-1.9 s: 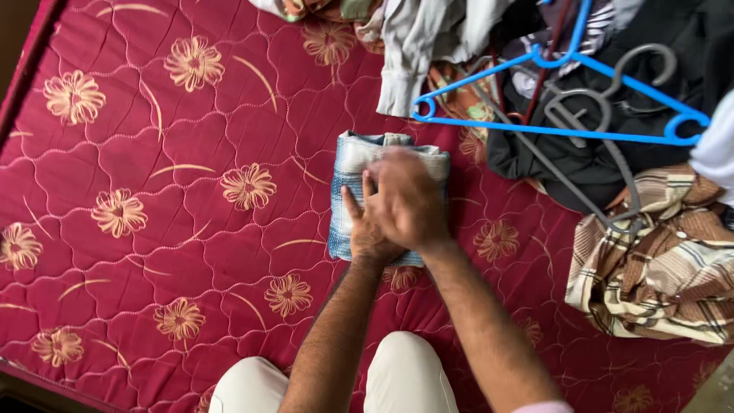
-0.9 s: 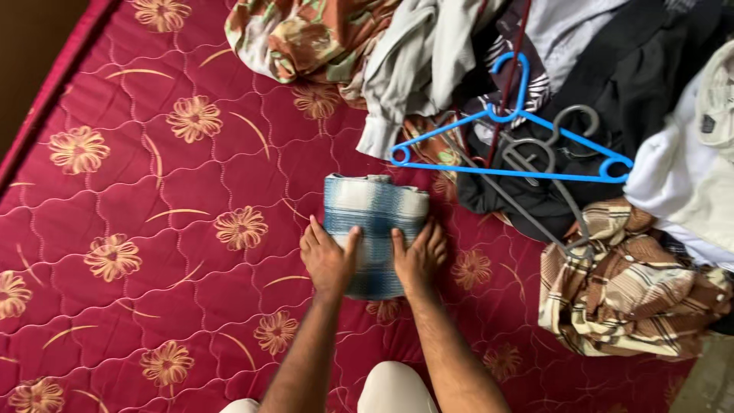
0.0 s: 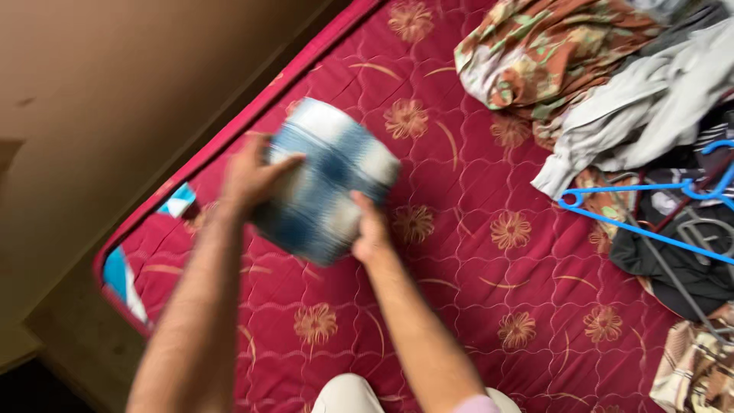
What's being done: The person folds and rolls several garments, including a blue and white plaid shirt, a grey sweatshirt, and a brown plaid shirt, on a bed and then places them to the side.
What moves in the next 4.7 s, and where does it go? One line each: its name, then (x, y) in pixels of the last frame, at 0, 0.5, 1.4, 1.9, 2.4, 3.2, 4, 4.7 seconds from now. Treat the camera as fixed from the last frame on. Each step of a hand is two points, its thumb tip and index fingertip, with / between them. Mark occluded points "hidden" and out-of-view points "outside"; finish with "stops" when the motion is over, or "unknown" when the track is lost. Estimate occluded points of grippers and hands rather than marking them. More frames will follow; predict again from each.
blue and white plaid shirt: (323, 181) (282, 132) (281, 159) stops
light grey sweatshirt: (648, 103) (648, 103) (648, 103) (686, 75) outside (493, 246) (592, 374) (647, 383)
left hand: (303, 160)/(275, 136) (321, 165)/(287, 118) (306, 200)/(256, 142) (303, 215)/(253, 151) (334, 201)/(302, 157) (468, 358)/(472, 345) (525, 384)/(539, 359) outside
right hand: (357, 196)/(355, 186) (305, 167)/(336, 142) (527, 47)/(557, 26) outside outside (596, 375)/(583, 367) outside outside

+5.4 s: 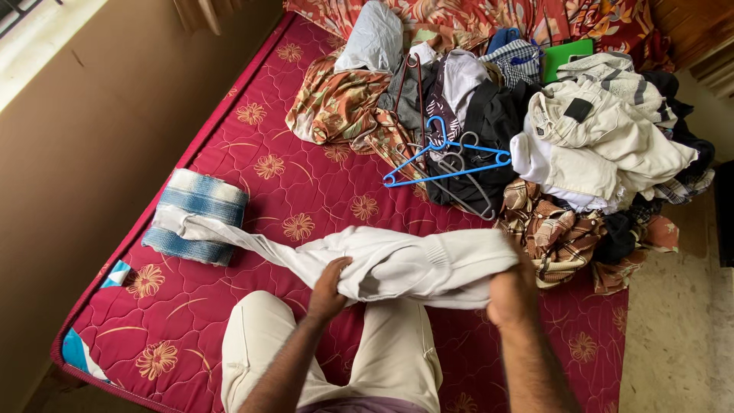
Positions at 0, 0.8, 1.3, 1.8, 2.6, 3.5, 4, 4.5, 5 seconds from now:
light grey sweatshirt: (401, 266) (358, 93) (322, 186) (328, 201) (314, 206) (315, 210) (302, 201) (316, 205) (315, 206)
left hand: (349, 285)/(349, 260) outside (226, 252)/(234, 237) (256, 286)/(252, 282) (369, 292)/(369, 287) (365, 322)/(366, 315) (367, 310)/(362, 309) (367, 306)/(357, 318) (363, 298)/(356, 308)
right hand: (500, 248)/(483, 240) (515, 71)/(517, 60) (417, 238)/(408, 229) (397, 275)/(397, 267) (444, 215)/(439, 216) (489, 186)/(496, 180) (325, 186)/(342, 175) (389, 201)/(393, 207) (381, 190)/(391, 184)

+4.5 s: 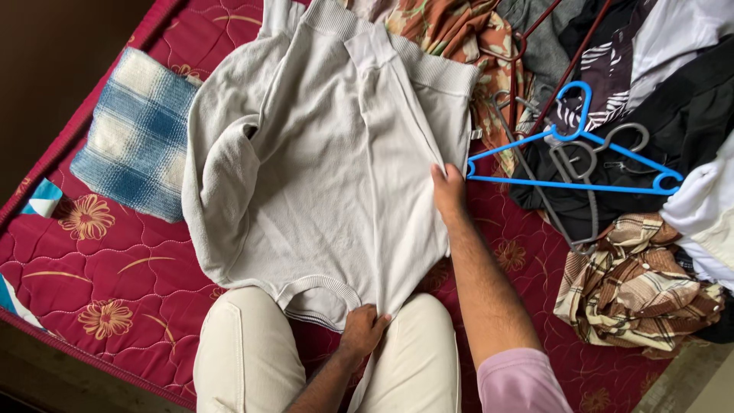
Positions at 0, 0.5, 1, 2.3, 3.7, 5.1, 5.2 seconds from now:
light grey sweatshirt: (333, 172) (331, 188) (333, 196) (330, 200) (335, 188) (334, 197) (330, 203)
left hand: (390, 316)/(375, 325) (389, 315)/(375, 314) (390, 326)/(378, 332) (370, 336)/(362, 322) (226, 304)/(235, 281) (227, 305)/(225, 290) (206, 291)/(198, 282)
right hand: (434, 167)/(436, 172) (430, 157)/(445, 147) (415, 103)/(416, 98) (448, 271)/(455, 275) (238, 59)/(258, 38) (366, 125)/(373, 120) (369, 179)/(380, 167)

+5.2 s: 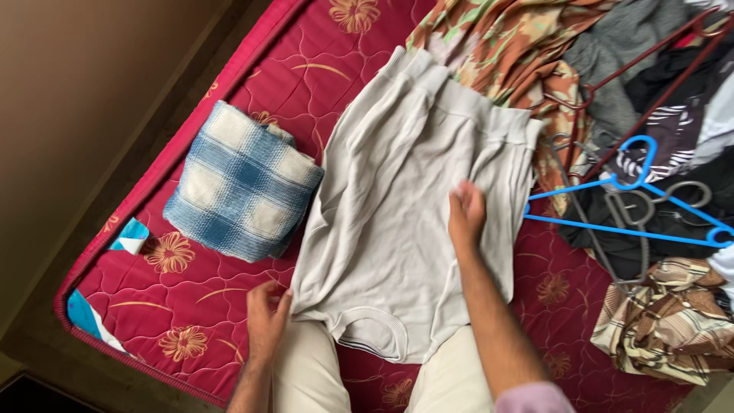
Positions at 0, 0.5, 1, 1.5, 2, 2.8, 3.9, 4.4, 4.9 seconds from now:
light grey sweatshirt: (407, 212) (388, 209) (399, 231) (412, 224) (443, 223) (453, 229) (349, 246) (341, 264) (366, 240)
left hand: (292, 294)/(278, 282) (297, 296)/(285, 288) (330, 308)/(314, 288) (324, 310)/(317, 295) (416, 373)/(427, 339) (401, 335)/(367, 322) (279, 315)/(208, 323) (253, 343)/(210, 330) (350, 320)/(342, 292)
right hand: (453, 193)/(462, 182) (438, 170)/(442, 168) (344, 88)/(381, 100) (416, 100)/(422, 88) (506, 132)/(509, 115) (515, 224)/(527, 211) (294, 365)/(299, 312) (275, 359)/(279, 320) (341, 307)/(336, 298)

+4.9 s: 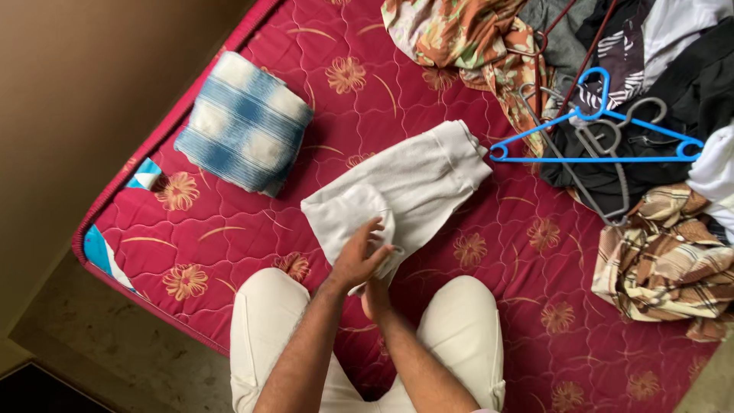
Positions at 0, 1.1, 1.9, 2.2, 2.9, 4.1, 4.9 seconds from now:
light grey sweatshirt: (396, 201) (392, 200) (391, 204) (392, 215) (409, 207) (406, 239) (282, 257)
left hand: (380, 246)/(374, 222) (355, 238)/(335, 239) (401, 226)/(380, 197) (443, 221)/(427, 193) (414, 227)/(414, 192) (394, 230)/(378, 214) (265, 239)/(256, 210)
right hand: (370, 259)/(364, 255) (380, 205)/(399, 172) (394, 210)/(387, 210) (424, 208)/(433, 199) (415, 212)/(440, 190) (437, 233)/(439, 231) (330, 277)/(322, 263)

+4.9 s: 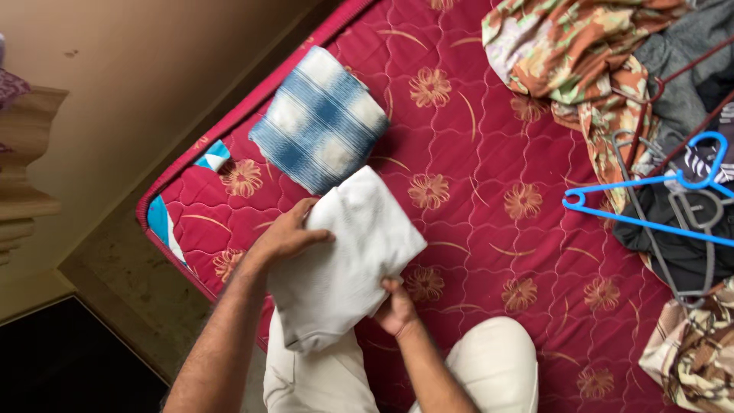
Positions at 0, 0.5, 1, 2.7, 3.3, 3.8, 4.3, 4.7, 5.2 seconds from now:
blue and white plaid shirt: (319, 120) (319, 120) (317, 125) (300, 118) (318, 142) stops
light grey sweatshirt: (344, 258) (251, 234) (289, 144) stops
brown plaid shirt: (694, 350) (694, 350) (694, 350) (694, 350) (694, 350) (694, 350) (730, 342) outside outside
left hand: (331, 238)/(320, 204) (227, 226)/(199, 201) (268, 239)/(233, 213) (333, 136)/(311, 96) (318, 168)/(297, 129) unknown
right hand: (384, 283)/(370, 263) (266, 251)/(276, 237) (351, 126)/(351, 132) (354, 142)/(394, 127) (307, 161)/(315, 123) (655, 340)/(666, 344) outside outside outside

